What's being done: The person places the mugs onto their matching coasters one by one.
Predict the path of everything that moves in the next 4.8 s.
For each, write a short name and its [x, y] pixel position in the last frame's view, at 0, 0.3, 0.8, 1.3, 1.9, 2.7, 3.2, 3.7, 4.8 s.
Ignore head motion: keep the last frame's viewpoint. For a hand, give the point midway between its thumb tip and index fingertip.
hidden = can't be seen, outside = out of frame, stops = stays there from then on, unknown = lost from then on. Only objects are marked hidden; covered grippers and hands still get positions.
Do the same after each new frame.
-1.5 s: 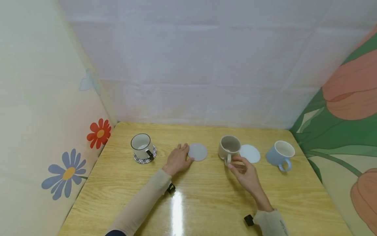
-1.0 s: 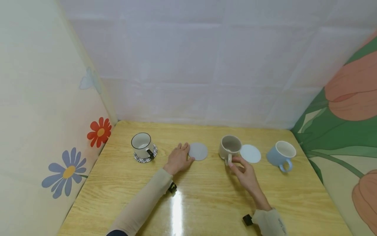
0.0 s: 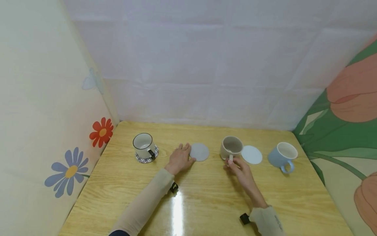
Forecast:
beige mug: [232, 149] [231, 149] [232, 149] [232, 148] [234, 147] [235, 145] [235, 143] [232, 141] [226, 139]

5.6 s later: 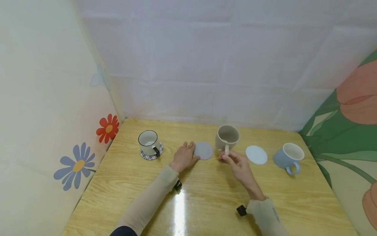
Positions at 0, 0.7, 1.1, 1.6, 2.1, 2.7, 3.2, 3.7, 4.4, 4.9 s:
beige mug: [227, 138] [223, 139] [222, 140] [219, 140] [217, 140] [214, 141] [212, 141] [209, 142] stops
right hand: [225, 158] [222, 158] [220, 157] [217, 158] [216, 158] [213, 159] [212, 159] [209, 160] [208, 159] [206, 160]

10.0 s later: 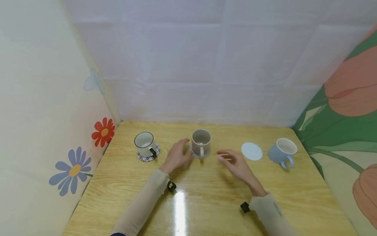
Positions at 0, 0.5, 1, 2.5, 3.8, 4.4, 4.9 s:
left hand: [194, 146] [195, 141] [199, 139] [233, 144] [245, 146] [245, 147] [246, 149]
right hand: [222, 156] [230, 157] [239, 157] [269, 154] [291, 156] [294, 158] [298, 159]

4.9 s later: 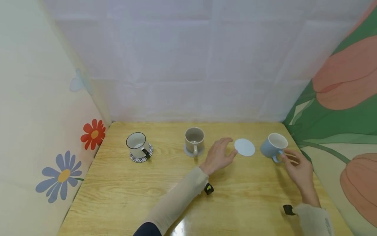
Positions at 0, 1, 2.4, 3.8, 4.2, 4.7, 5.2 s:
right hand: [289, 154] [286, 156] [285, 159] [282, 159] [283, 160] [281, 158] [281, 157]

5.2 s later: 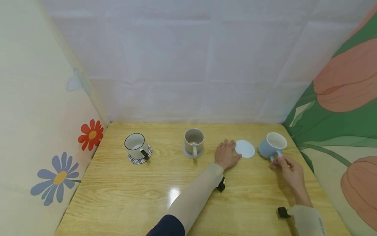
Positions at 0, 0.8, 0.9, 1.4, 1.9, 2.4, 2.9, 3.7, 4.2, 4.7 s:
light blue mug: [273, 146] [271, 144] [271, 144] [268, 143] [265, 142] [263, 141] [262, 141] [258, 142] [255, 142] [253, 142]
right hand: [281, 160] [280, 158] [279, 158] [276, 156] [275, 156] [272, 155] [271, 155] [267, 155] [264, 155] [262, 155]

